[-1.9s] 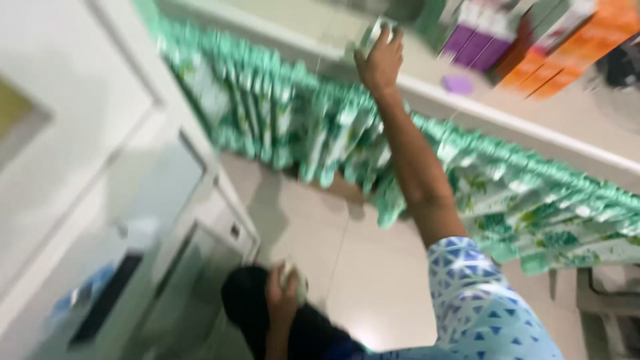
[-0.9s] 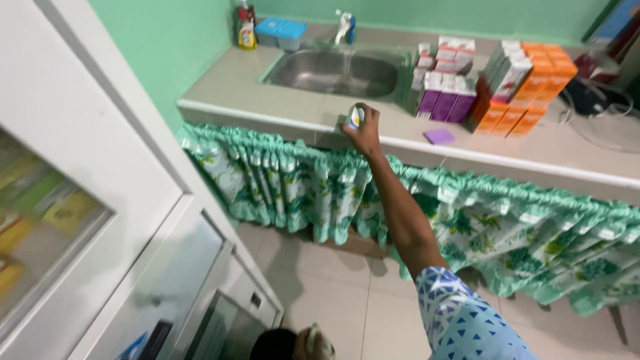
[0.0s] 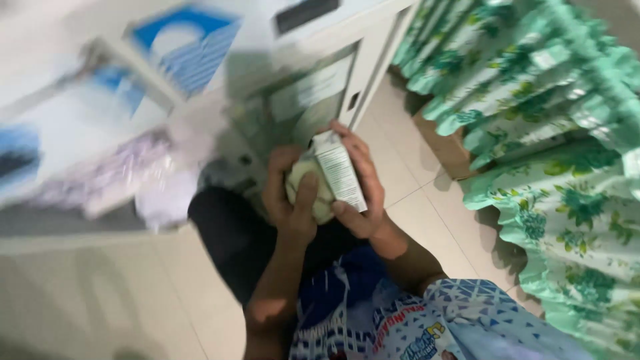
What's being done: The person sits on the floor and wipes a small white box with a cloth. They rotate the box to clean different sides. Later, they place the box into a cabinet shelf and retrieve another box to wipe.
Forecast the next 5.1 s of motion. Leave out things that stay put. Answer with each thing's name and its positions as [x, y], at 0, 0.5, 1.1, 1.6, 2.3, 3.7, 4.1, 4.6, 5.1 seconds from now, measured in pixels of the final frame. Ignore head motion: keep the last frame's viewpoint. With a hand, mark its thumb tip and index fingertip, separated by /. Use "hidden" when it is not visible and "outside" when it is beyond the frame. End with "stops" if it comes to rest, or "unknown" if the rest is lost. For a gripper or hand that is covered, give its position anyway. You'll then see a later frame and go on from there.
small white Cefalexin medicine box: [338, 172] [367, 254] [298, 287] [297, 273] [306, 263] [297, 268] [286, 291] [283, 261] [295, 270]
pale yellow cloth: [309, 188] [335, 280] [272, 308] [265, 303] [288, 294] [266, 271] [254, 297] [261, 294] [272, 290]
left hand: [308, 171]/[306, 157] [374, 296]/[317, 256] [267, 323]/[258, 284] [268, 314]/[252, 272] [272, 303]/[285, 257] [263, 282]/[247, 255] [253, 304]/[246, 277] [234, 305]/[247, 270] [267, 284]/[263, 261]
right hand: [333, 208]/[343, 139] [374, 296]/[389, 224] [318, 310]/[309, 301] [313, 309]/[295, 246] [319, 298]/[306, 239] [307, 297]/[295, 243] [301, 316]/[285, 266] [284, 290]/[293, 233] [293, 301]/[287, 241]

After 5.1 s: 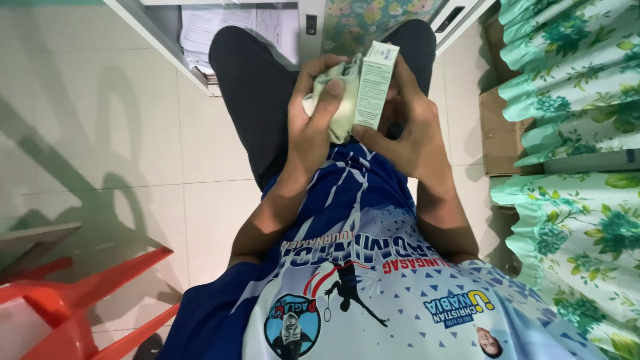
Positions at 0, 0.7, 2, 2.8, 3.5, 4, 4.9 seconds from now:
small white Cefalexin medicine box: [375, 88] [370, 108] [386, 89] [411, 78] [381, 108] [383, 111] [392, 119]
pale yellow cloth: [336, 100] [340, 96] [345, 112] [359, 115] [345, 116] [343, 119] [351, 117]
left hand: [339, 83]/[342, 62] [333, 79]/[348, 62] [339, 96]/[351, 79] [373, 119]/[373, 79] [355, 108]/[362, 82] [359, 117]/[362, 84] [366, 116]/[367, 78]
right hand: [353, 127]/[386, 46] [354, 154]/[378, 60] [368, 122]/[380, 82] [387, 122]/[401, 73] [363, 139]/[377, 94] [369, 145]/[369, 88] [378, 154]/[368, 98]

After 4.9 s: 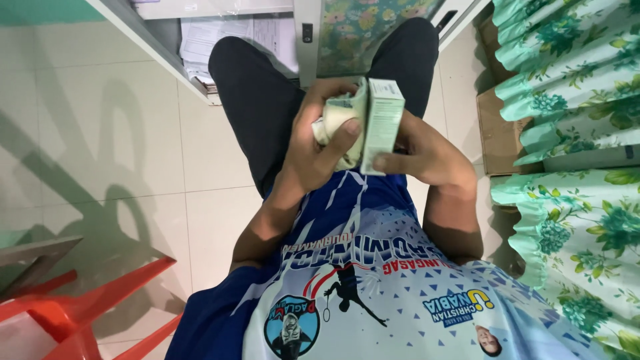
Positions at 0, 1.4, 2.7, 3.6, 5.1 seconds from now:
small white Cefalexin medicine box: [383, 125] [375, 139] [374, 108] [368, 122] [371, 95]
pale yellow cloth: [342, 124] [336, 117] stops
left hand: [355, 123]/[356, 87] [352, 113]/[350, 82] [348, 111]/[346, 86] [342, 104]/[341, 82] [345, 104]/[343, 80]
right hand: [371, 159]/[359, 105] [366, 170]/[366, 146] [358, 138]/[354, 104] [358, 156]/[354, 124] [368, 118]/[361, 88]

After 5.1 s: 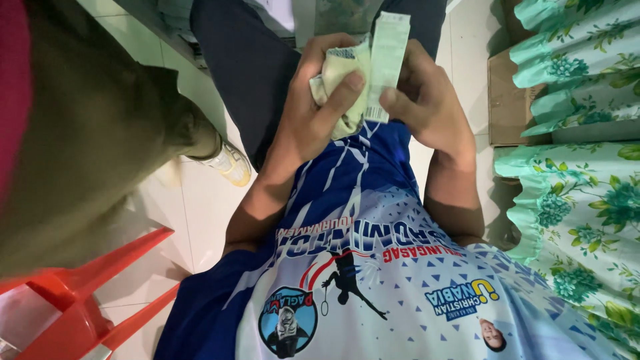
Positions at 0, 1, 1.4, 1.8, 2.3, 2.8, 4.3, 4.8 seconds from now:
small white Cefalexin medicine box: [387, 65] [382, 73] [385, 66] [387, 66] [388, 83] [394, 57] [379, 84] [387, 61]
right hand: [382, 93]/[374, 56] [367, 101]/[369, 66] [369, 93]/[374, 57] [371, 93]/[377, 59] [379, 107]/[370, 61] [367, 89]/[392, 55] [372, 121]/[371, 74] [377, 97]/[379, 62]

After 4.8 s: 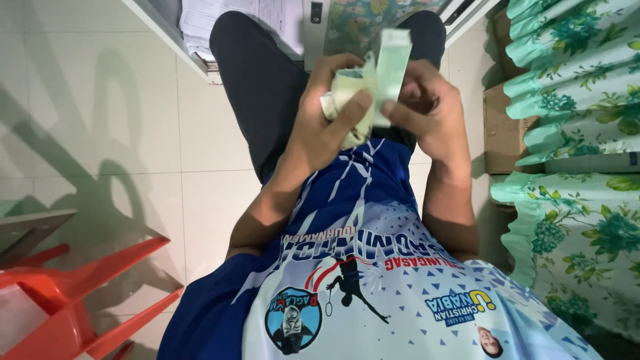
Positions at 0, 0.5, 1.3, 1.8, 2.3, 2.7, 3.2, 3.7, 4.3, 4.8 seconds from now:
small white Cefalexin medicine box: [391, 75] [388, 73] [384, 87] [387, 80] [385, 81] [390, 74] [384, 75] [382, 79] [401, 81] [380, 75]
pale yellow cloth: [350, 102] [350, 102] [345, 98] [349, 99] [348, 98] [349, 95] [345, 92] [345, 94] [344, 89] [342, 95]
left hand: [365, 93]/[359, 66] [365, 92]/[361, 67] [360, 89]/[357, 64] [364, 89]/[360, 66] [363, 90]/[359, 65] [364, 88]/[361, 64] [360, 85]/[357, 59] [359, 88]/[358, 60] [352, 83]/[352, 59] [352, 88]/[353, 62]
right hand: [382, 108]/[384, 75] [382, 103]/[386, 70] [380, 113]/[380, 79] [382, 106]/[384, 77] [379, 105]/[384, 73] [383, 102]/[383, 67] [377, 97]/[379, 61] [375, 99]/[375, 68] [415, 101]/[390, 80] [378, 97]/[374, 69]

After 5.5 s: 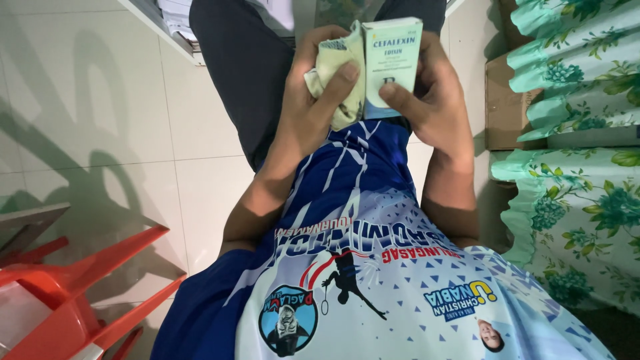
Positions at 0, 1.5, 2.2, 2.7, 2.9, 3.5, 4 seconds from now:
small white Cefalexin medicine box: [391, 68] [407, 49] [395, 60] [372, 79] [372, 80] [384, 69] [396, 69]
right hand: [381, 87]/[396, 46] [396, 65]/[408, 46] [383, 75]/[391, 50] [384, 83]/[382, 27] [386, 83]/[366, 61] [368, 88]/[375, 53] [384, 82]/[397, 61]

